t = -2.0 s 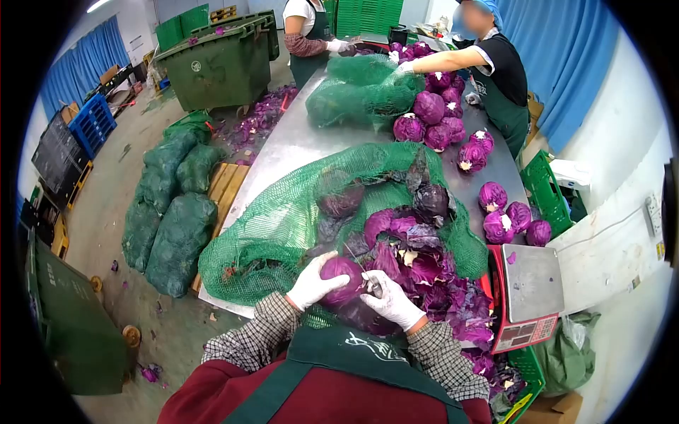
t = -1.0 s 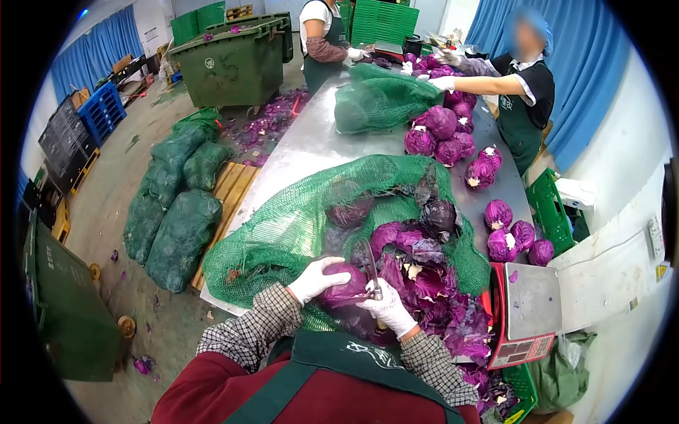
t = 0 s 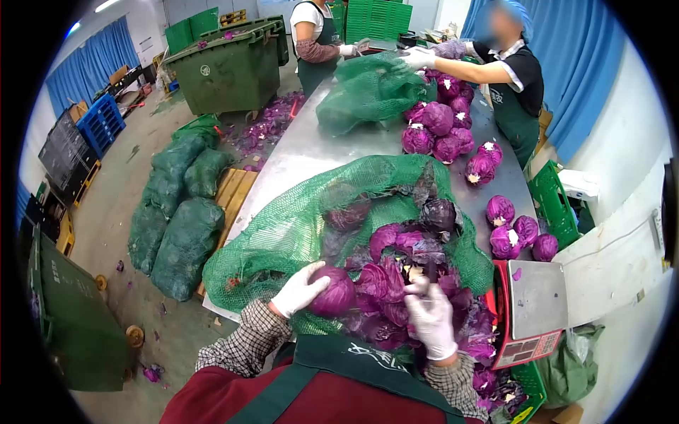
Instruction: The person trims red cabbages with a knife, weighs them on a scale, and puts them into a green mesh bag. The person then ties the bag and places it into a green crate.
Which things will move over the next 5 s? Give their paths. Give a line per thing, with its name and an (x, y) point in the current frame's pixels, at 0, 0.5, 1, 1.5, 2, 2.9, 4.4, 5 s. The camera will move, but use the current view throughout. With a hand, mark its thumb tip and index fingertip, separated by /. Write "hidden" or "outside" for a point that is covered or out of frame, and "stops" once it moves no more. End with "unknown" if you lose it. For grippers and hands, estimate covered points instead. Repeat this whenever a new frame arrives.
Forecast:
red cabbage: (331, 291) (350, 299) (359, 295) (356, 292) (360, 299) (330, 288) (316, 281) (354, 297)
knife: (415, 272) (386, 280) (422, 246) (359, 271) (388, 258) (426, 258) (414, 263) (397, 283)
left hand: (328, 280)/(322, 264) (355, 322)/(340, 269) (367, 316)/(349, 270) (364, 310)/(346, 264) (365, 319)/(350, 275) (334, 308)/(316, 260) (307, 278)/(309, 257) (344, 291)/(355, 268)
right hand: (409, 296)/(414, 280) (368, 312)/(373, 306) (405, 275)/(413, 268) (371, 295)/(372, 277) (390, 278)/(390, 267) (429, 287)/(430, 281) (401, 297)/(406, 290) (370, 319)/(388, 287)

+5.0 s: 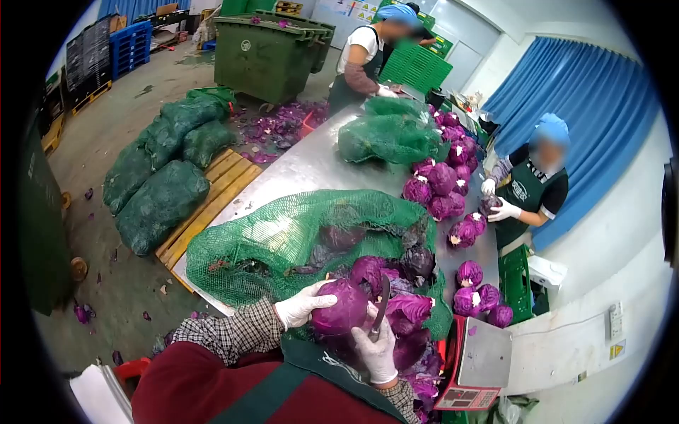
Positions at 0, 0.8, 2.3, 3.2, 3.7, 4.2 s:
red cabbage: (339, 307) (334, 312) (337, 296) (353, 310) (360, 318) (362, 322)
knife: (382, 305) (418, 299) (358, 293) (388, 302) (374, 305) (400, 303)
left hand: (336, 299)/(344, 283) (323, 310)/(340, 287) (324, 272)/(346, 277) (348, 327)/(351, 279) (356, 341)/(358, 290) (356, 340)/(361, 296)
right hand: (349, 331)/(373, 307) (403, 318)/(410, 318) (356, 315)/(361, 301) (369, 324)/(378, 305) (373, 328)/(382, 314) (397, 313)/(389, 319)

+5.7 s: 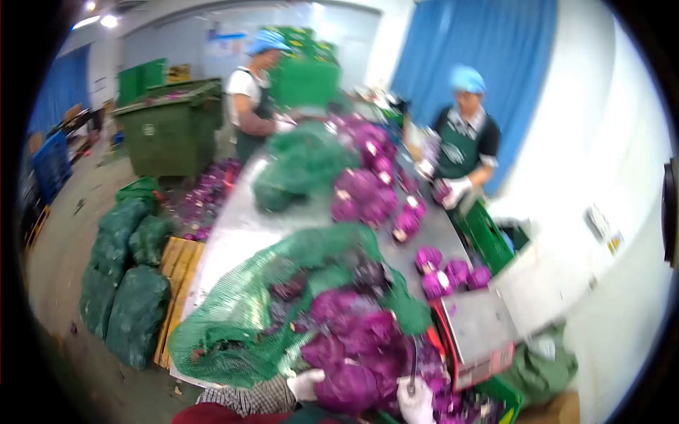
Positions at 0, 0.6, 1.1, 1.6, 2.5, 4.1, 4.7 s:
red cabbage: (346, 388) (429, 390) (473, 365) (497, 324) (498, 326) hidden (429, 222)
knife: (413, 364) (493, 386) (493, 391) (475, 395) (471, 400) hidden hidden
left hand: (332, 383)/(355, 370) (441, 380)/(452, 403) (475, 347)/(481, 348) (494, 327)/(486, 294) (483, 346)/(486, 305) unknown
right hand: (403, 385)/(402, 381) (473, 402)/(476, 391) (477, 400)/(476, 396) (459, 405)/(459, 398) (446, 411)/(446, 407) unknown

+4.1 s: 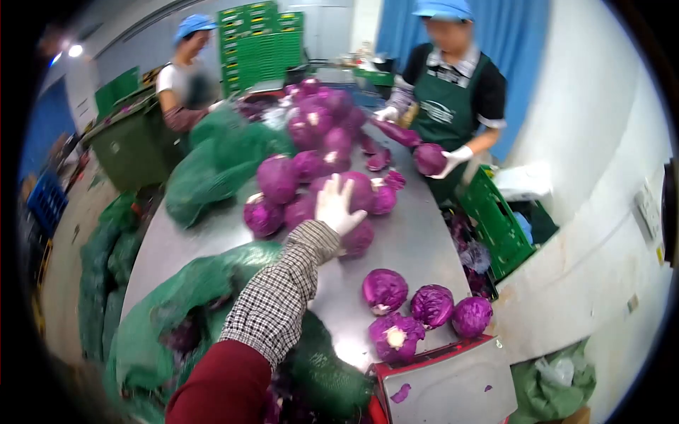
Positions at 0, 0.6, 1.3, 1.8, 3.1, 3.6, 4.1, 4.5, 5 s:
red cabbage: (182, 333) (182, 333) (182, 328) (205, 384) hidden (193, 404) (191, 403) (191, 400) (178, 405)
knife: hidden hidden hidden hidden hidden (216, 367) (201, 405) (195, 406) (208, 396)

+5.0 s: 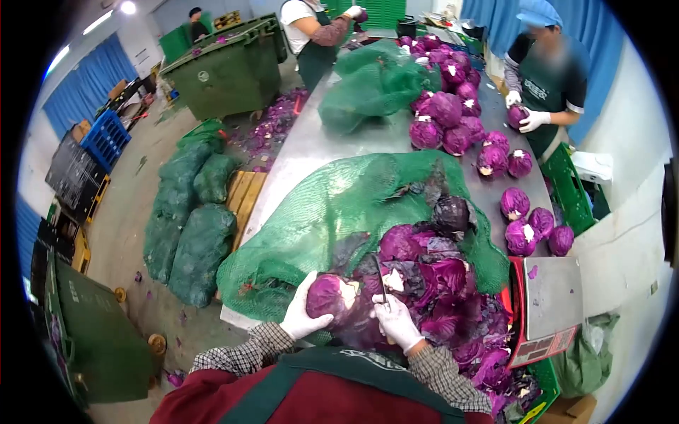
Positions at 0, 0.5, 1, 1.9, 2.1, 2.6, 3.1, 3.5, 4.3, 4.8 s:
red cabbage: (331, 299) (364, 294) (372, 289) (354, 291) (352, 282) (371, 296) (347, 297) (335, 294) (346, 283) (361, 287)
knife: (381, 280) (387, 282) (393, 257) (377, 277) (379, 284) (380, 271) (405, 260) (480, 270) hidden hidden
left hand: (334, 320)/(313, 274) (370, 319)/(352, 262) (376, 309)/(358, 261) (344, 308)/(347, 256) (354, 298)/(336, 257) (375, 316)/(363, 269) (347, 324)/(326, 274) (333, 322)/(331, 270) (340, 307)/(343, 257) (363, 311)/(353, 258)
right hand: (374, 304)/(373, 295) (381, 313)/(385, 297) (397, 281)/(402, 268) (369, 310)/(379, 287) (373, 315)/(375, 298) (385, 302)/(389, 284) (403, 282)/(398, 280) (456, 295)/(456, 284) (396, 319)/(401, 317) (358, 305)/(361, 296)

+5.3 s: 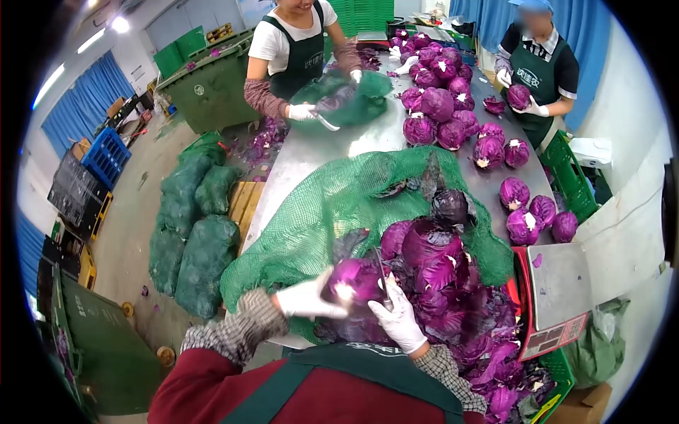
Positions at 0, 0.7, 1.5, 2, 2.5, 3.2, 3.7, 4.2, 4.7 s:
red cabbage: (354, 284) (363, 276) (369, 276) (329, 295) (351, 290) (369, 286) (376, 290) (340, 299) (361, 294)
knife: (381, 271) (401, 277) (382, 254) (368, 265) (416, 248) (372, 274) (400, 241) (409, 262) (422, 282)
left hand: (345, 313)/(329, 262) (362, 304)/(354, 251) (377, 301)/(354, 250) (321, 314)/(309, 268) (353, 313)/(333, 264) (375, 310)/(353, 262) (380, 313)/(360, 267) (340, 331)/(333, 277) (361, 322)/(359, 267)
right hand: (375, 303)/(384, 280) (398, 304)/(397, 301) (388, 278)/(390, 267) (375, 297)/(376, 283) (417, 287)/(425, 263) (383, 303)/(392, 279) (407, 264)/(409, 255) (408, 297)/(405, 296) (419, 317)/(442, 285)

